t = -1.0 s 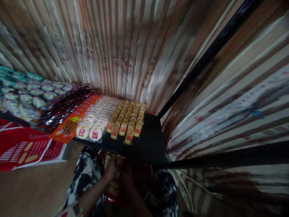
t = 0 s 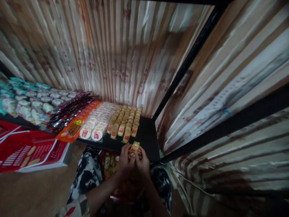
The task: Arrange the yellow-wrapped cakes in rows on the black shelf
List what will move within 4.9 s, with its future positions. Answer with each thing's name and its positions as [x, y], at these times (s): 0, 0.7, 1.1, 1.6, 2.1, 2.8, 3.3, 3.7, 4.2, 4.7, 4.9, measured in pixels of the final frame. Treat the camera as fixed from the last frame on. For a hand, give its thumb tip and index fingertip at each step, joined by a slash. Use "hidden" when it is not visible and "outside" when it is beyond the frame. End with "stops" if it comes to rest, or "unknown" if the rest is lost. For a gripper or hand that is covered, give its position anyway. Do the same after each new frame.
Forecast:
yellow-wrapped cake: [134, 149] [135, 135] [135, 135] [133, 133] stops
yellow-wrapped cake: hidden hidden hidden hidden hidden hidden hidden [129, 167] [135, 153] [133, 140] [133, 139]
left hand: [132, 155]/[132, 146] [133, 145]/[134, 139] [133, 145]/[135, 140] [129, 164]/[134, 161] [129, 192]/[130, 191] [125, 192]/[126, 185] [121, 175]/[123, 175] [126, 164]/[127, 169] [131, 154]/[132, 150] [131, 148]/[132, 142] [130, 150]/[133, 143]
right hand: [136, 152]/[137, 146] [136, 137]/[137, 133] [135, 137]/[136, 132] [137, 154]/[135, 150] [136, 181]/[135, 175] [129, 185]/[126, 179] [130, 175]/[126, 172] [130, 170]/[128, 168] [137, 156]/[135, 153] [136, 142]/[136, 138] [135, 141]/[135, 137]

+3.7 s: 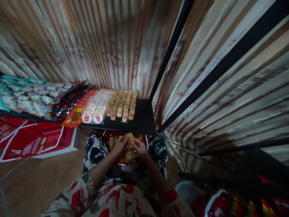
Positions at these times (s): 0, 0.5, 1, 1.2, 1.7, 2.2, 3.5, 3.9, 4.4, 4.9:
yellow-wrapped cake: [131, 140] [134, 128] [132, 119] [132, 118] [132, 117] [131, 116] [132, 114] [132, 116] stops
left hand: [127, 137]/[128, 141] [130, 129]/[131, 127] [130, 124]/[131, 120] [129, 127]/[132, 120] [130, 127]/[133, 121] [130, 127]/[133, 121] [129, 125]/[134, 119] [129, 127]/[134, 121] [129, 138]/[133, 136] [124, 157]/[127, 150]
right hand: [131, 141]/[129, 141] [136, 130]/[135, 128] [134, 120]/[135, 117] [133, 119]/[134, 116] [136, 114]/[135, 112] [137, 107]/[137, 106] [139, 95]/[133, 96] [143, 100]/[139, 100] [136, 135]/[133, 137] [130, 153]/[129, 150]

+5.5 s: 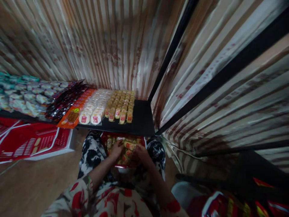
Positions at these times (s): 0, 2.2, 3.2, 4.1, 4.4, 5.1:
yellow-wrapped cake: [130, 146] hidden [137, 98] stops

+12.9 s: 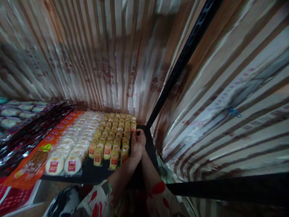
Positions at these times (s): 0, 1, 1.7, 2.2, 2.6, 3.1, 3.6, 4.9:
right hand: [134, 134]/[133, 130] [134, 183]/[127, 174] [133, 197]/[131, 190] unknown

